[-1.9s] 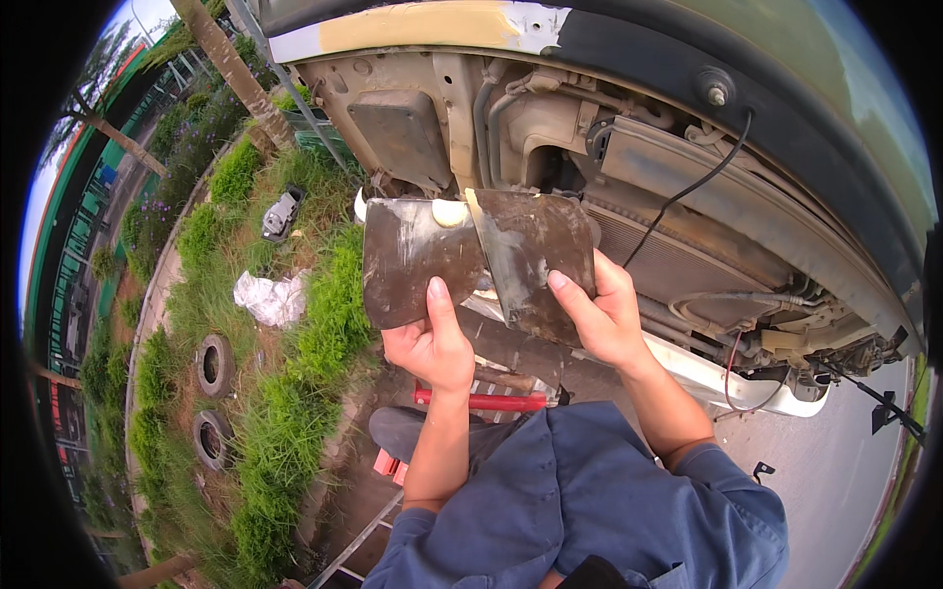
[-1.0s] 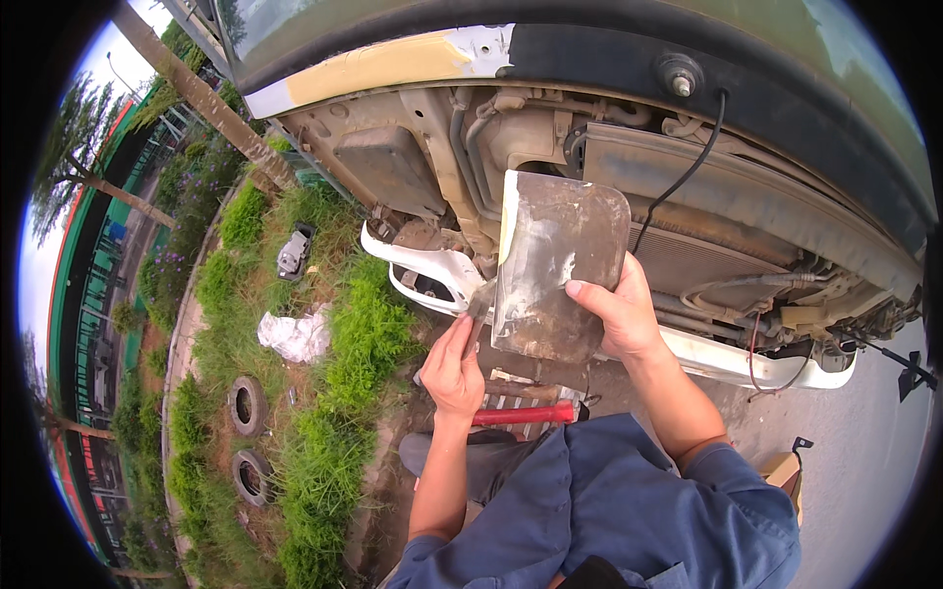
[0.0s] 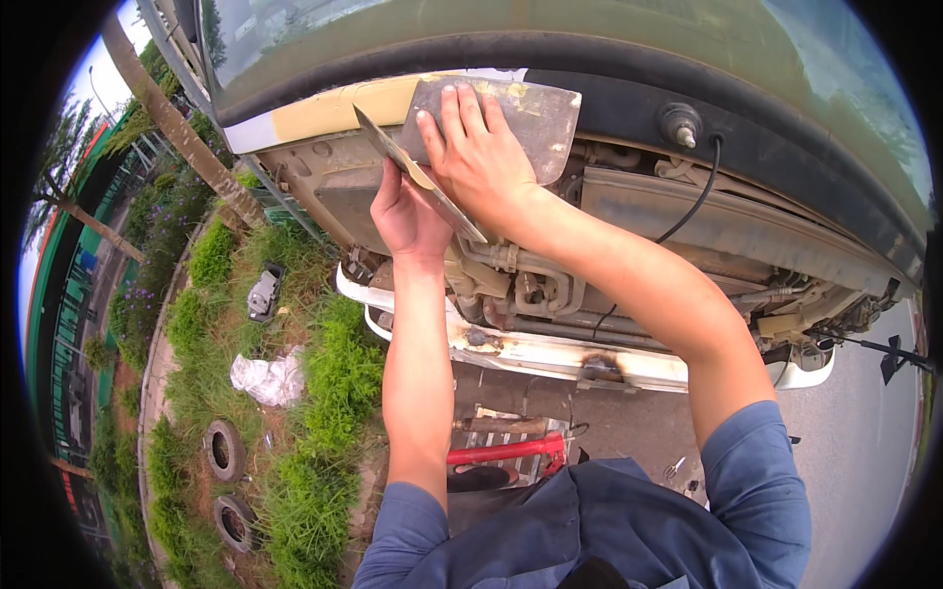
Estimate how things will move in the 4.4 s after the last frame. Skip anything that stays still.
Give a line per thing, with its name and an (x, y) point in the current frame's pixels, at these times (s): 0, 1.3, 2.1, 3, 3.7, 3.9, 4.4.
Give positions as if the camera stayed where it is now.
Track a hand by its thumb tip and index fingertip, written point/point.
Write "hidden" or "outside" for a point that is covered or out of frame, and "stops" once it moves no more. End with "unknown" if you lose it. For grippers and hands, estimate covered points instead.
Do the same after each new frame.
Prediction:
small metal putty spreader: (420, 177) (421, 201) (440, 193) (431, 211) (424, 167) (424, 170) (426, 214)
large metal putty spreader: (492, 128) (479, 160) (505, 155) hidden (484, 147) (482, 148) (478, 181)
left hand: (381, 161)/(399, 148) (389, 186)/(406, 176) (408, 162)/(432, 151) (400, 181)/(419, 166) (402, 140)/(423, 121) (402, 143)/(421, 124) (398, 191)/(415, 171)
right hand: (432, 161)/(432, 111) (439, 187)/(428, 145) (464, 181)/(450, 131) unknown

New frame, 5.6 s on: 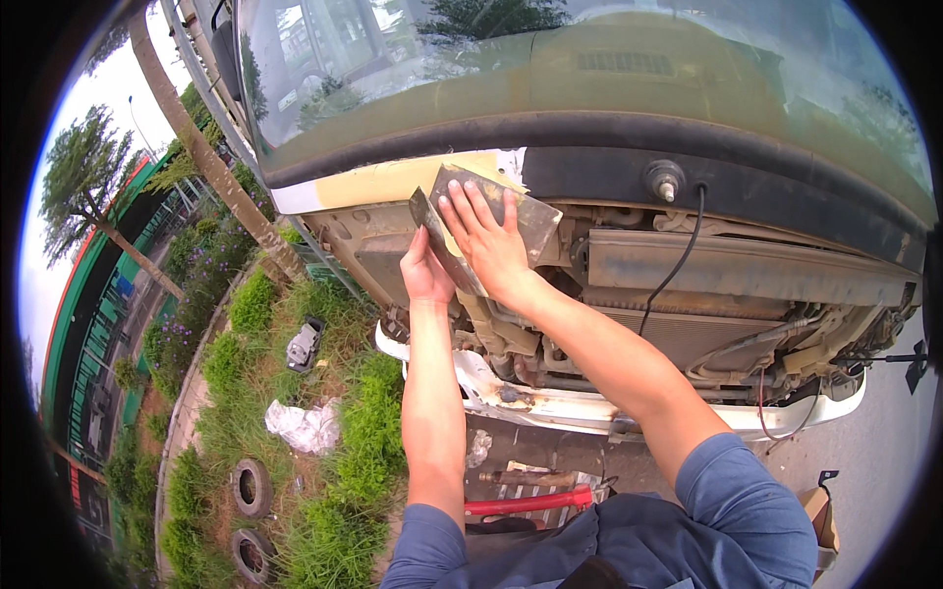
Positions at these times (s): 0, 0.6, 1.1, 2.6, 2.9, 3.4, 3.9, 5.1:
small metal putty spreader: (445, 244) (457, 288) (463, 265) (488, 382) (463, 361) (446, 268) (447, 267) (440, 248)
large metal putty spreader: (497, 216) (501, 240) (510, 220) (520, 364) (554, 300) (531, 226) (517, 225) (511, 210)
left hand: (420, 229)/(436, 206) (435, 270)/(449, 267) (440, 251)/(455, 256) (478, 388)/(462, 371) (446, 370)/(454, 344) (437, 258)/(454, 257) (426, 252)/(440, 253) (417, 240)/(429, 233)
right hand: (465, 239)/(450, 199) (483, 268)/(455, 236) (490, 248)/(462, 215) (562, 380)/(530, 364) (578, 337)/(562, 302) (496, 250)/(493, 203) (478, 253)/(477, 206) (471, 231)/(471, 186)

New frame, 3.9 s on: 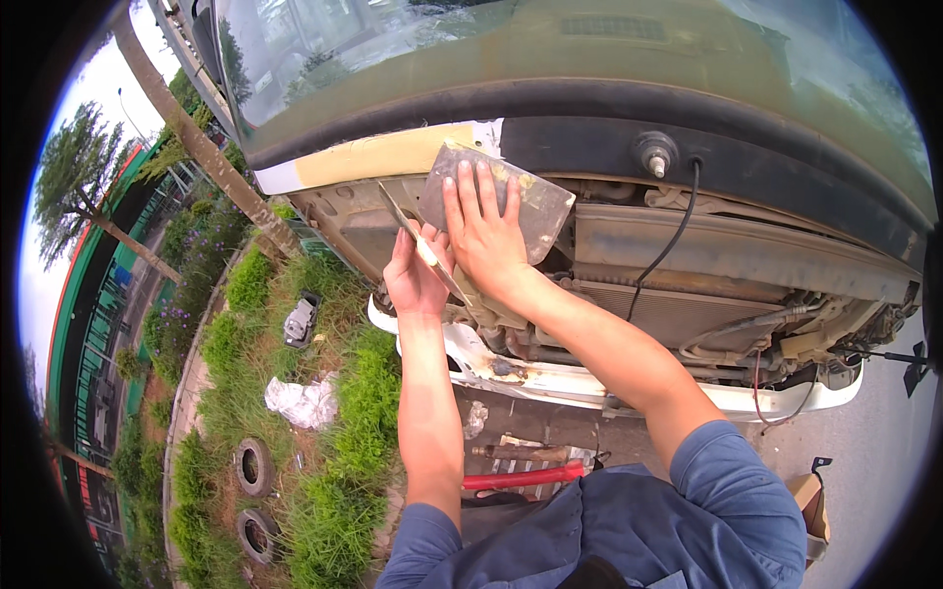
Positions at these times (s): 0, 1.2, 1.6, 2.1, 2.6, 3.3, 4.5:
small metal putty spreader: (423, 246) (414, 227) (389, 249) (405, 325) (407, 335) (451, 368) (433, 240)
large metal putty spreader: (497, 200) (489, 184) (462, 208) (493, 280) (483, 331) (492, 333) (484, 190)
left hand: (400, 231)/(415, 232) (390, 219)/(403, 212) (379, 251)/(390, 246) (385, 332)/(380, 317) (419, 358)/(399, 342) (464, 398)/(450, 376) (390, 209)/(405, 210)
right hand: (456, 230)/(453, 181) (447, 208)/(446, 161) (429, 235)/(419, 194) (501, 272)/(490, 262) (489, 327)/(478, 311) (508, 319)/(497, 315) (446, 206)/(436, 166)

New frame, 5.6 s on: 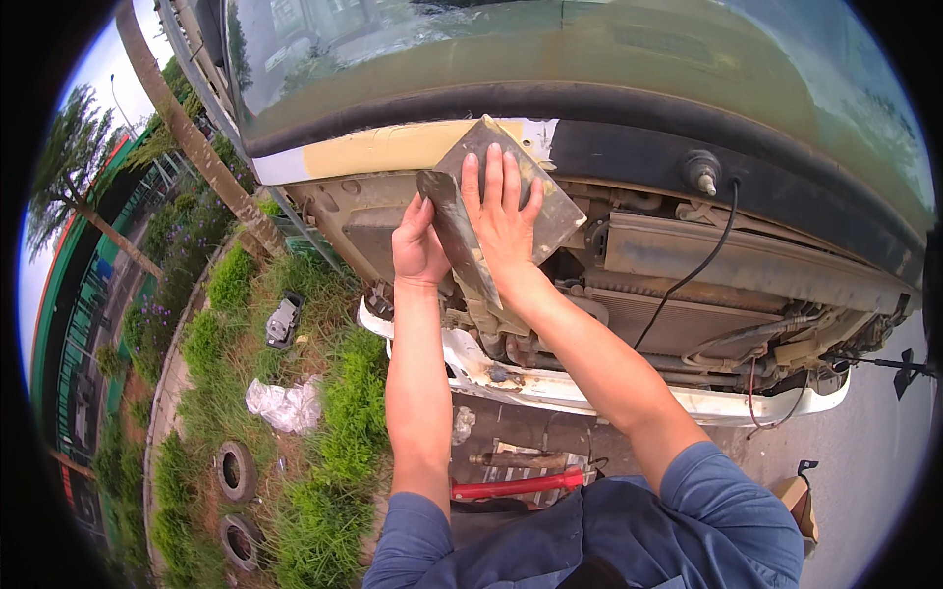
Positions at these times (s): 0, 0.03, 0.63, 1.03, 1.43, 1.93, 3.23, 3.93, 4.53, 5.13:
small metal putty spreader: (455, 236) (456, 235) (447, 235) (443, 246) (453, 280) (481, 261) (453, 228) (446, 240) (460, 296) (493, 374)
large metal putty spreader: (508, 191) (509, 191) (502, 191) (493, 203) (493, 234) (527, 200) (511, 180) (500, 190) (503, 249) (557, 275)
left hand: (421, 202)/(439, 174) (420, 202)/(437, 175) (406, 202)/(424, 186) (409, 215)/(426, 205) (422, 255)/(436, 252) (451, 231)/(469, 237) (416, 200)/(437, 199) (412, 221)/(429, 229) (430, 286)/(446, 288) (480, 393)/(466, 378)
right hand: (468, 203)/(478, 159) (466, 205)/(476, 159) (454, 203)/(460, 162) (457, 216)/(450, 178) (460, 254)/(450, 216) (497, 227)/(475, 188) (474, 207)/(454, 156) (463, 225)/(448, 174) (479, 279)/(456, 238) (575, 284)/(563, 275)

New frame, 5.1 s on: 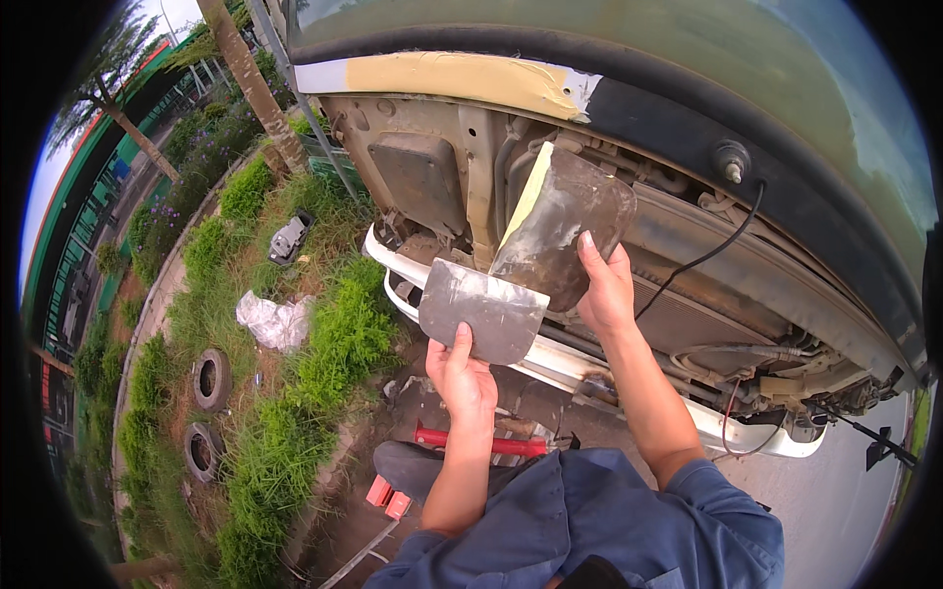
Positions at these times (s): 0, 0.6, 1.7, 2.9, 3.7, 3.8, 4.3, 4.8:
small metal putty spreader: (482, 311) (483, 362) (456, 151) (440, 170) (473, 380) (480, 394) (443, 380) (441, 410)
large metal putty spreader: (567, 224) (511, 347) (544, 113) hidden (551, 304) (543, 330) (550, 359) (535, 370)
left hand: (465, 326)/(455, 309) (472, 363)/(457, 348) (439, 138)/(454, 133) (421, 160)/(444, 156) (454, 384)/(464, 368) (461, 395)/(469, 379) (433, 393)/(422, 379) (431, 420)/(422, 409)
right hand: (583, 236)/(573, 226) (544, 373)/(522, 347) (498, 142)/(501, 92) unknown

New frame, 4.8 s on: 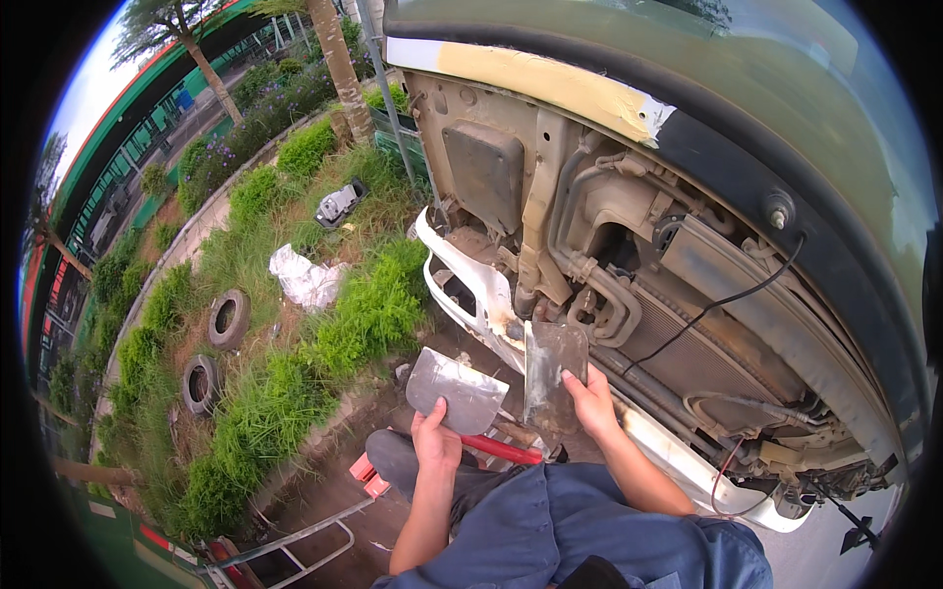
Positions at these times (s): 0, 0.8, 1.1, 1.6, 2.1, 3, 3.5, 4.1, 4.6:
small metal putty spreader: (455, 392) (434, 382) (441, 373) (448, 357) (476, 366) (473, 326) (501, 175) (521, 128) (532, 137)
large metal putty spreader: (556, 374) (567, 370) (567, 375) (574, 363) (553, 373) (582, 215) (566, 140) (582, 110) (591, 114)
left hand: (442, 399)/(436, 387) (423, 394)/(415, 380) (432, 387)/(422, 374) (443, 374)/(432, 361) (474, 386)/(466, 371) (437, 288)/(457, 292) (475, 150)/(489, 151) (492, 116)/(513, 99) (504, 120)/(526, 105)
right hand: (562, 374)/(554, 365) (580, 366)/(576, 352) (579, 371)/(576, 353) (585, 363)/(583, 340) (561, 379)/(555, 353) (557, 249)/(543, 195) (525, 164)/(517, 117) (553, 137)/(525, 88) (565, 146)/(536, 96)

